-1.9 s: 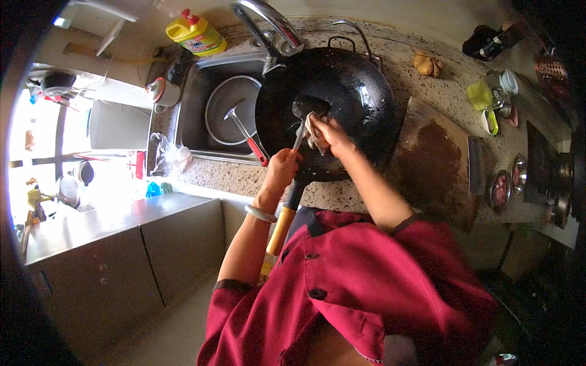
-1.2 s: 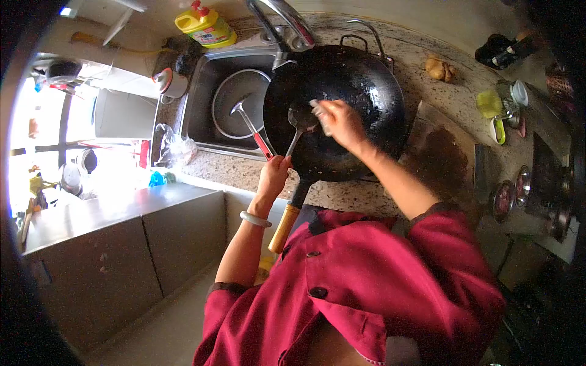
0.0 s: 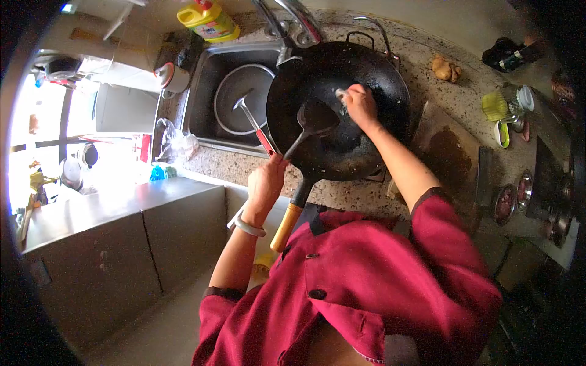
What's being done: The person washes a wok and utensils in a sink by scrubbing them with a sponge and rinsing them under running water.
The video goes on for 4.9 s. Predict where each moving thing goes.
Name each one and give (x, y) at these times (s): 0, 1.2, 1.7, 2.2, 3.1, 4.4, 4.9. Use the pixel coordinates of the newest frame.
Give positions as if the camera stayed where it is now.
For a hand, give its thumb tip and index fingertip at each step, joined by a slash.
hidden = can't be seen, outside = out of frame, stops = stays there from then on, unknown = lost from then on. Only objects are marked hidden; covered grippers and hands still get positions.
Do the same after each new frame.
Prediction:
metal spatula: (287, 157) (300, 154) (300, 156) (297, 158) (302, 162) (277, 179) (260, 207)
beige dishcloth: (342, 96) (321, 103) (326, 99) (352, 102) (325, 115) (376, 77) (304, 156)
black wok with wooden handle: (338, 111) (338, 111) (338, 111) (338, 111) (338, 111) (338, 111) (325, 117)
left hand: (286, 162)/(279, 164) (304, 157)/(296, 161) (307, 157)/(299, 160) (295, 144)/(296, 158) (302, 148)/(303, 163) (285, 202)/(275, 206) (276, 231)/(278, 212)
right hand: (343, 97)/(347, 95) (323, 104)/(321, 103) (328, 98)/(328, 98) (344, 105)/(340, 105) (331, 113)/(325, 110) (380, 88)/(373, 81) (318, 171)/(304, 156)

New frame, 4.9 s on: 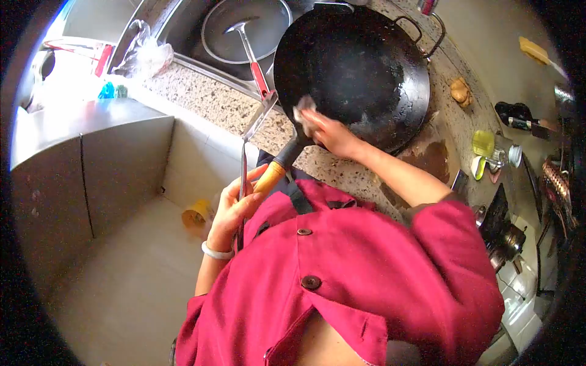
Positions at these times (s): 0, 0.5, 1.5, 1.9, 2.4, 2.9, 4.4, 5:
metal spatula: (244, 160) (246, 158) (250, 157) (262, 164) (252, 160) (248, 157) (312, 106) (289, 91)
beige dishcloth: (305, 112) (341, 85) (391, 30) (375, 21) (346, 51) (389, 99) (383, 86) (362, 88)
left hand: (261, 196)/(264, 171) (261, 195)/(263, 173) (261, 199)/(264, 183) (271, 205)/(273, 188) (266, 203)/(267, 188) (261, 200)/(262, 184) (310, 125)/(302, 116) (352, 76)/(368, 82)
right hand: (316, 133)/(305, 111) (349, 97)/(341, 84) (389, 43)/(394, 27) (370, 32)/(375, 16) (359, 46)/(353, 40) (402, 110)/(392, 98) (400, 79)/(393, 75) (356, 85)/(355, 86)

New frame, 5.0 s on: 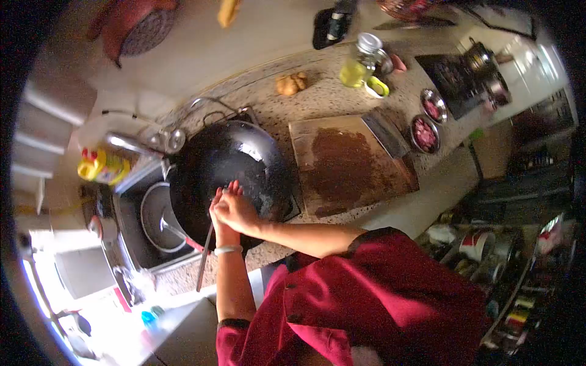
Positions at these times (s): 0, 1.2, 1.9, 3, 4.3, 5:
beige dishcloth: (227, 194) (226, 188) (227, 195) (219, 193) (170, 264) (298, 183)
left hand: (216, 196)/(228, 184) (217, 186)/(225, 177) (215, 173)/(219, 173) (198, 184)/(203, 182) (147, 258)/(165, 262) (264, 168)/(261, 154)
right hand: (217, 202)/(222, 199) (214, 194)/(219, 201) (222, 208)/(230, 207) (221, 202)/(220, 191) (167, 242)/(162, 242) (296, 162)/(292, 149)

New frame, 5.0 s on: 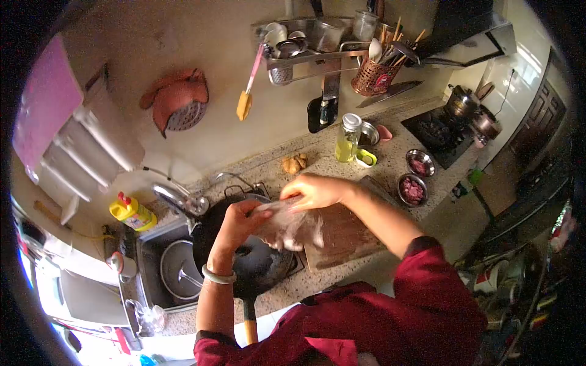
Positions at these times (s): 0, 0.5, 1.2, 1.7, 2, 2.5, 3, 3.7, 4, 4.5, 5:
beige dishcloth: (291, 226) (323, 90) (326, 84) (318, 91) stops
steel wool scrubber: hidden hidden hidden hidden hidden hidden (116, 238) (103, 236) (98, 229) (105, 249) (242, 242)
left hand: (269, 216)/(267, 209) (305, 87)/(301, 87) (306, 84)/(310, 68) (284, 168)/(282, 159) (224, 298)/(221, 290) outside (147, 359)/(147, 356) (148, 364)/(149, 362) (145, 362)/(146, 360) (144, 349)/(146, 346) (186, 332)/(185, 323)
right hand: (289, 211)/(287, 204) (350, 81)/(346, 76) (337, 71)/(330, 59) (324, 83)/(322, 72) (235, 248)/(225, 240) (186, 300)/(187, 299) (127, 252)/(125, 248) (103, 229)/(106, 225) (98, 220)/(99, 220) (108, 242)/(109, 239) (248, 246)/(256, 238)

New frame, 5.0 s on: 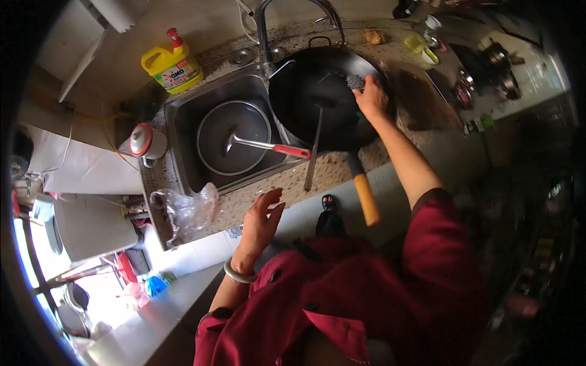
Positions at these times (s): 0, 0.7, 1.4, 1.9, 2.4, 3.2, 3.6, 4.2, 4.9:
metal spatula: (317, 137) (332, 126) (348, 128) (351, 144) (339, 145) (326, 149) (324, 149) (322, 150) (319, 151)
steel wool scrubber: (355, 83) (345, 87) (334, 69) (329, 126) (293, 79) (316, 123) (299, 72) (336, 131) (302, 57)
left hand: (282, 206)/(278, 192) (331, 157)/(337, 152) (367, 173)/(359, 178) (377, 199)/(371, 194) (376, 203)/(367, 195) (371, 201)/(360, 191) (369, 200)/(361, 194) (368, 203)/(357, 193) (366, 200)/(354, 190)
right hand: (355, 91)/(367, 83) (346, 99)/(340, 86) (338, 73)/(327, 70) (338, 135)/(329, 136) (301, 80)/(288, 72) (319, 129)/(307, 120) (309, 75)/(294, 68) (343, 133)/(339, 129) (312, 54)/(297, 54)

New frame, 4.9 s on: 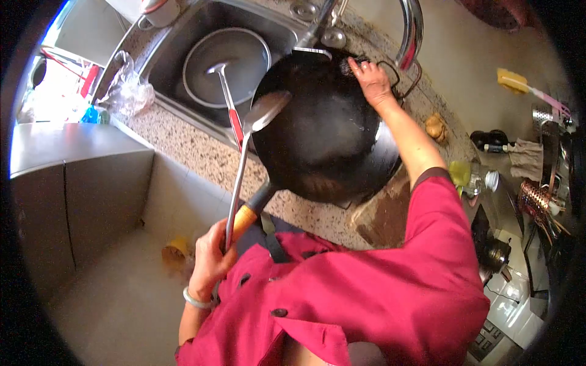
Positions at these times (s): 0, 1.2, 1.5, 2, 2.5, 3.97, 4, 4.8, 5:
steel wool scrubber: (351, 66) (331, 78) (356, 125) (352, 158) (276, 131) (351, 100) (356, 97) (376, 93) (365, 127)
black wok with wooden handle: (327, 126) (327, 127) (325, 133) (326, 132) (319, 131) (322, 136) (321, 136) (324, 139) (325, 139)
right hand: (365, 74)/(351, 59) (332, 89)/(339, 72) (366, 129)/(355, 116) (355, 162)/(344, 152) (276, 146)/(273, 127) (354, 112)/(348, 102) (359, 106)/(352, 97) (382, 104)/(371, 96) (365, 133)/(360, 126)

